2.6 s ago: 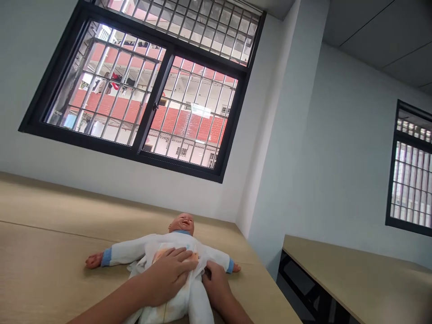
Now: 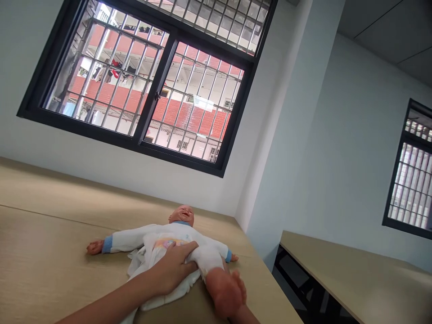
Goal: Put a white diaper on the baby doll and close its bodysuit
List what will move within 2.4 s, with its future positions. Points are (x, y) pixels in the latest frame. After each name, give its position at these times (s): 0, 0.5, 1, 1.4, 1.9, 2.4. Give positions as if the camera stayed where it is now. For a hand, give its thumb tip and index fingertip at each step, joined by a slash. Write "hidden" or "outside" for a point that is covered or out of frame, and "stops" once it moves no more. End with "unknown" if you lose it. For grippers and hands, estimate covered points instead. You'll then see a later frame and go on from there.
left hand: (195, 263)/(200, 262) (190, 285)/(207, 263) (190, 295)/(207, 263) stops

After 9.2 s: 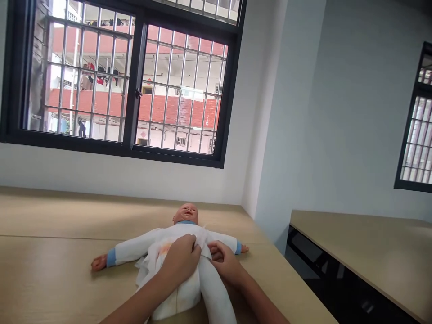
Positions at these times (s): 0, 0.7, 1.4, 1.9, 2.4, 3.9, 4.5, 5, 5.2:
white diaper: (177, 283) (174, 259) (170, 257) (180, 282) (183, 276) (182, 279) (183, 279) (182, 272) (182, 271)
left hand: (194, 245)/(193, 253) (204, 308)/(219, 276) (201, 273)/(212, 266) (204, 253)/(206, 261) (202, 253)/(208, 247) (209, 268)/(210, 257) (211, 271)/(217, 235) (149, 237)/(150, 241) (133, 252)/(134, 255)
right hand: (208, 263)/(207, 251) (220, 261)/(214, 257) (213, 257)/(214, 257) (215, 257)/(219, 253) (215, 262)/(216, 253) (211, 254)/(214, 245) (201, 253)/(198, 243) (214, 238)/(217, 237) (211, 240)/(215, 240)

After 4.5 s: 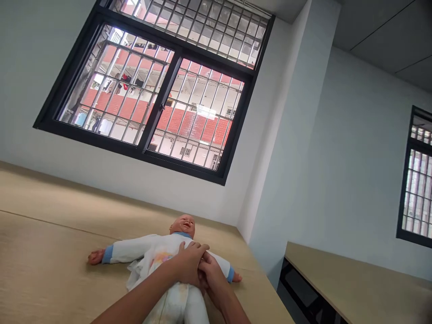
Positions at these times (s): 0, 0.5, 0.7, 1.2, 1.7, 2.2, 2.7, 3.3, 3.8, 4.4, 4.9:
white diaper: (172, 290) (172, 282) (172, 281) (164, 280) (162, 282) (166, 289) (155, 269) (169, 280) (176, 287) stops
left hand: (200, 287)/(211, 250) (147, 240)/(147, 244) (129, 252)/(129, 256) (141, 265)/(138, 261) (139, 259)/(138, 254) (135, 261)/(135, 250) (152, 257)/(152, 246) (156, 260)/(159, 254) (160, 261)/(175, 259) (146, 284)/(165, 257) (155, 269)/(164, 265)
right hand: (195, 265)/(192, 254) (210, 252)/(211, 252) (205, 254)/(209, 254) (164, 251)/(153, 253) (148, 261)/(132, 268) (145, 272)/(140, 278) (147, 278)/(144, 273) (146, 280)/(145, 276) (191, 246)/(190, 252) (200, 286)/(196, 279) (196, 284)/(196, 281)

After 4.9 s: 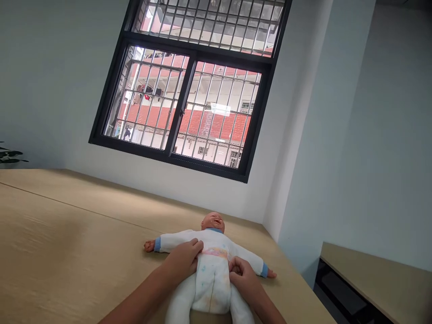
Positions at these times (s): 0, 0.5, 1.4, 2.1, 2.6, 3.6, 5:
left hand: (193, 260)/(200, 257) (195, 259)/(195, 262) (208, 258)/(209, 255) (208, 258)/(211, 250) (208, 258)/(212, 248) (208, 258)/(211, 251) (207, 259)/(211, 253)
right hand: (231, 277)/(231, 274) (230, 275)/(231, 273) (228, 265)/(222, 257) (231, 264)/(223, 258) stops

